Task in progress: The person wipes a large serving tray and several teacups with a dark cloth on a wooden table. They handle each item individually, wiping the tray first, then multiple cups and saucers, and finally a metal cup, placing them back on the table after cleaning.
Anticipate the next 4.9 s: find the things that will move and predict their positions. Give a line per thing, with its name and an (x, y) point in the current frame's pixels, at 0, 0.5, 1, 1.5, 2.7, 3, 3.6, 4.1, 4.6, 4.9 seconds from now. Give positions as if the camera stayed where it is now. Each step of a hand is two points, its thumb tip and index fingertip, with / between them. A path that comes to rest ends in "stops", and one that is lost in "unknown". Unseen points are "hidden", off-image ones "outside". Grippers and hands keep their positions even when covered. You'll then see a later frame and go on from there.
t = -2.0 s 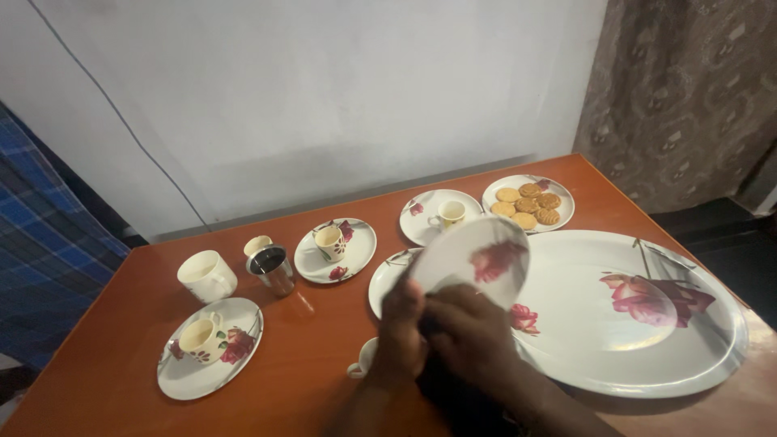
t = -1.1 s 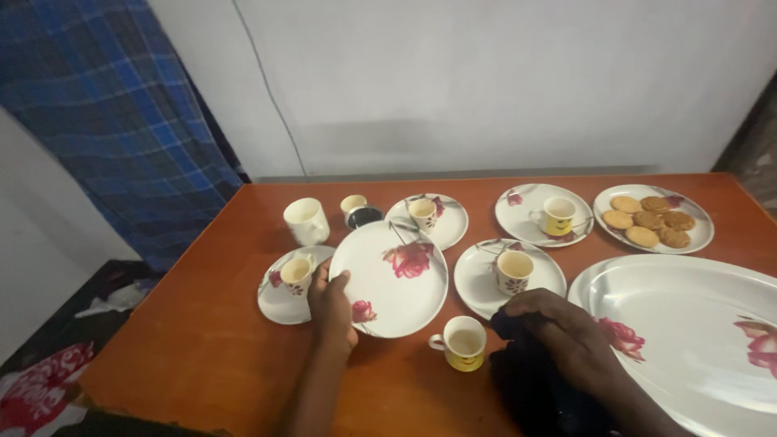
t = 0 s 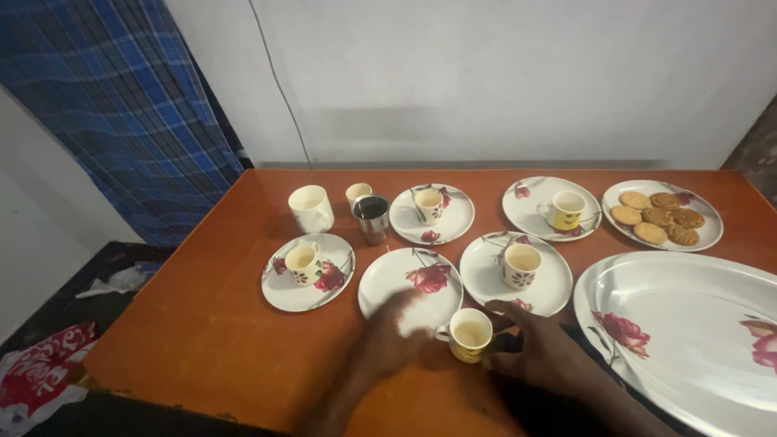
dark navy cloth: (534, 395) (525, 379) (507, 367) (503, 341) (561, 366) (591, 391) (578, 391) (694, 328) (568, 379) (572, 384)
yellow smiley teacup: (470, 335) (441, 299) (411, 279) stops
left hand: (426, 333)/(417, 295) (413, 296)/(427, 280) (391, 283)/(388, 255) (486, 279)/(488, 246) (563, 329)/(572, 260) (594, 362)/(622, 349) (558, 237)/(552, 224) (536, 224)/(533, 196) (538, 220)/(541, 194) (535, 219)/(538, 203)
right hand: (489, 364)/(484, 304) (448, 320)/(453, 289) (433, 296)/(436, 270) (468, 372)/(466, 310) (503, 383)/(478, 331) (526, 407)/(503, 362) (572, 377)/(540, 348) (720, 290)/(696, 251) (537, 404)/(523, 385) (535, 412)/(515, 390)

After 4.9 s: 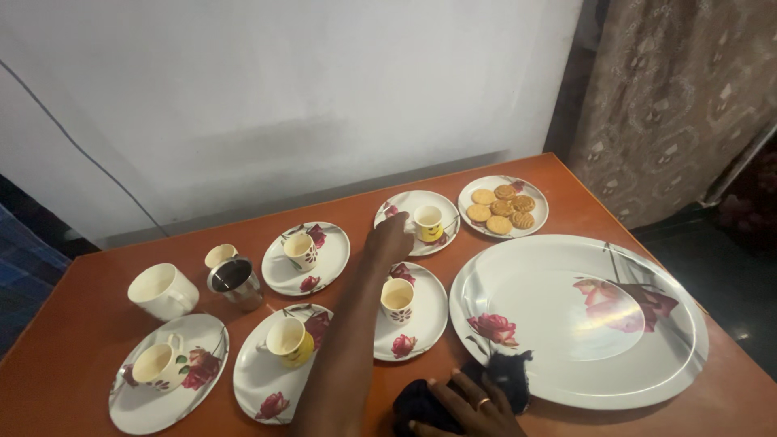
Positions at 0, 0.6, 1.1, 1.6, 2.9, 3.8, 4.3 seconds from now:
dark navy cloth: (464, 395) (457, 392) (491, 386) (471, 300) (436, 328) (429, 349) (437, 375)
yellow smiley teacup: (427, 223) (430, 223) (446, 247) (431, 266) (412, 277) (415, 273) (423, 282)
left hand: (405, 235)/(405, 217) (414, 226)/(411, 223) (424, 257)/(422, 254) (414, 245)/(423, 245) (411, 260)/(417, 256) (416, 250)/(418, 249) (425, 264)/(428, 260)
right hand: outside/(415, 423) (444, 434)/(436, 428) (505, 390)/(499, 367) (468, 297)/(480, 262) (439, 298)/(449, 268) (436, 320)/(421, 290) (424, 316)/(409, 309)

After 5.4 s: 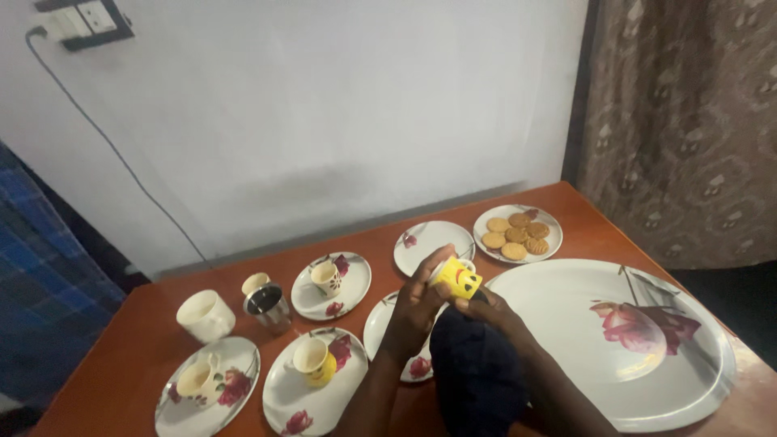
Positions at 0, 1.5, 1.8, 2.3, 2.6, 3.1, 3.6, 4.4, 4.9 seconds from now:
dark navy cloth: (477, 370) (469, 386) (464, 386) (463, 379) (485, 373) (461, 375) (455, 333) (457, 378) (456, 382)
yellow smiley teacup: (458, 279) (448, 287) (447, 283) (449, 275) (452, 267) (441, 267) (422, 263) (456, 280) (454, 280)
left hand: (447, 285)/(452, 249) (443, 268)/(447, 258) (438, 262)/(448, 261) (434, 259)/(446, 251) (431, 256)/(443, 242) (415, 252)/(435, 249) (393, 245)/(420, 246) (438, 264)/(452, 255) (433, 265)/(446, 256)
right hand: (463, 303)/(450, 289) (453, 328)/(452, 320) (455, 322)/(458, 310) (448, 325)/(440, 306) (461, 310)/(448, 289) (449, 330)/(443, 287) (458, 300)/(470, 274) (442, 334)/(444, 308) (447, 321)/(454, 305)

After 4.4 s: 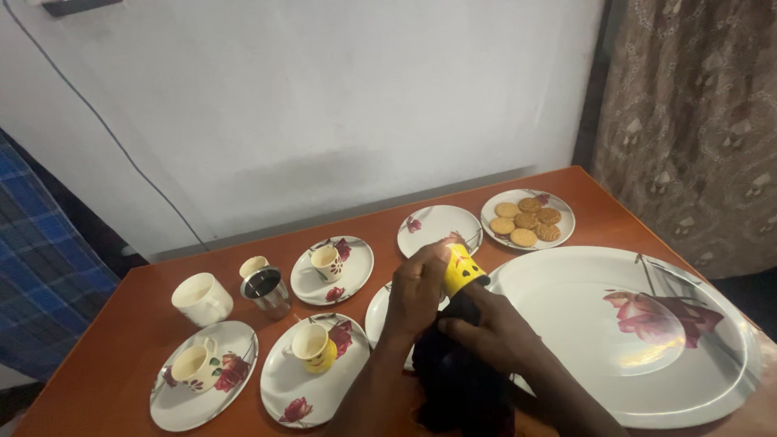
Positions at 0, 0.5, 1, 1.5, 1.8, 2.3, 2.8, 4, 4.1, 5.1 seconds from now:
dark navy cloth: (461, 370) (460, 375) (524, 362) (544, 366) (543, 361) (547, 349) (498, 348) (478, 342) stops
yellow smiley teacup: (461, 271) (459, 270) (499, 272) (519, 293) (524, 290) (530, 284) hidden (542, 292) stops
left hand: (442, 253)/(456, 244) (436, 255)/(450, 245) (493, 290)/(489, 261) (513, 311)/(500, 266) (525, 305)/(507, 264) (524, 298)/(514, 277) (481, 275)/(481, 271) (412, 256)/(403, 255) (408, 248)/(404, 252) (383, 239)/(412, 219)
right hand: (446, 326)/(448, 299) (451, 312)/(458, 296) (508, 293)/(516, 276) (534, 306)/(529, 276) (533, 302)/(531, 275) (547, 283)/(538, 261) (490, 287)/(486, 261) (466, 274)/(477, 248) (466, 273)/(477, 248) (460, 277)/(490, 239)

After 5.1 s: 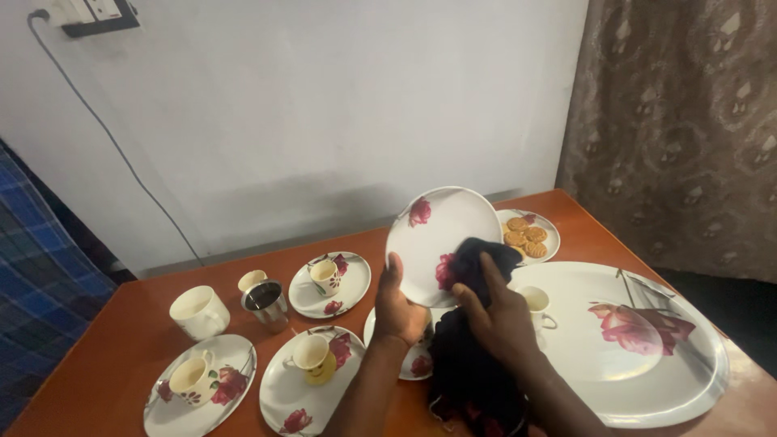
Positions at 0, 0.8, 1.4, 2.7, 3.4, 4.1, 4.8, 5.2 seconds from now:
dark navy cloth: (471, 352) (477, 351) (477, 353) (470, 367) (477, 370) (484, 359) (482, 360) (474, 377)
small white rose-pattern plate: (444, 246) (481, 280) (480, 284) (444, 251) (497, 286) (486, 279) (476, 281) (455, 258)
left hand: (387, 255)/(414, 237) (428, 280)/(457, 261) (427, 284)/(449, 257) (374, 263)/(424, 245) (463, 299)/(483, 269) (439, 288)/(463, 259) (439, 280)/(460, 256) (399, 258)/(419, 248)
right hand: (458, 292)/(485, 258) (474, 292)/(495, 255) (480, 288)/(505, 252) (458, 307)/(462, 295) (470, 316)/(479, 292) (501, 290)/(518, 266) (510, 286)/(525, 267) (460, 327)/(460, 303)

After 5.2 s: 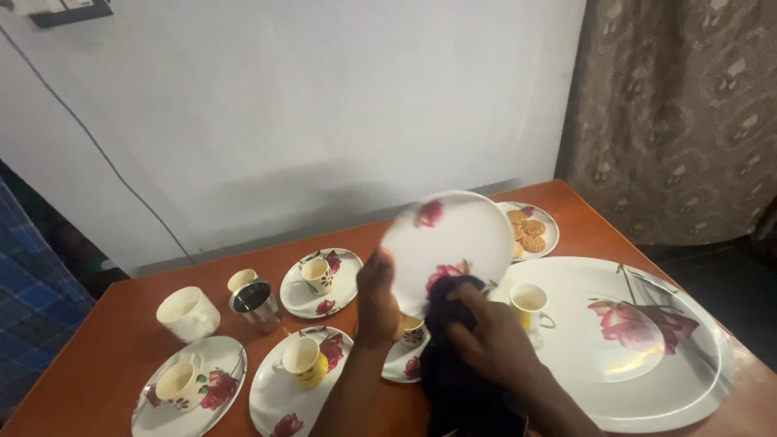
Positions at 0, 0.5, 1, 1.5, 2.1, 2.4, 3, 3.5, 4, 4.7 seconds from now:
dark navy cloth: (467, 376) (472, 361) (466, 358) (466, 361) (465, 364) (463, 363) (464, 371) (438, 400) (438, 378) (432, 392)
small white rose-pattern plate: (446, 254) (401, 227) (417, 242) (419, 250) (427, 255) stops
left hand: (386, 255)/(408, 244) (357, 230)/(370, 229) (399, 248)/(396, 239) (401, 258)/(381, 252) (409, 266)/(381, 258) (406, 267)/(380, 257) (386, 270)/(363, 256) (342, 310)/(347, 310) (326, 344)/(329, 346) (321, 300)/(296, 282)
right hand: (452, 324)/(452, 299) (488, 292)/(494, 275) (471, 317)/(468, 301) (465, 328)/(463, 313) (463, 327)/(463, 313) (464, 326)/(463, 308) (456, 321)/(456, 309) (411, 366)/(406, 355) (350, 422)/(341, 398) outside/(337, 425)

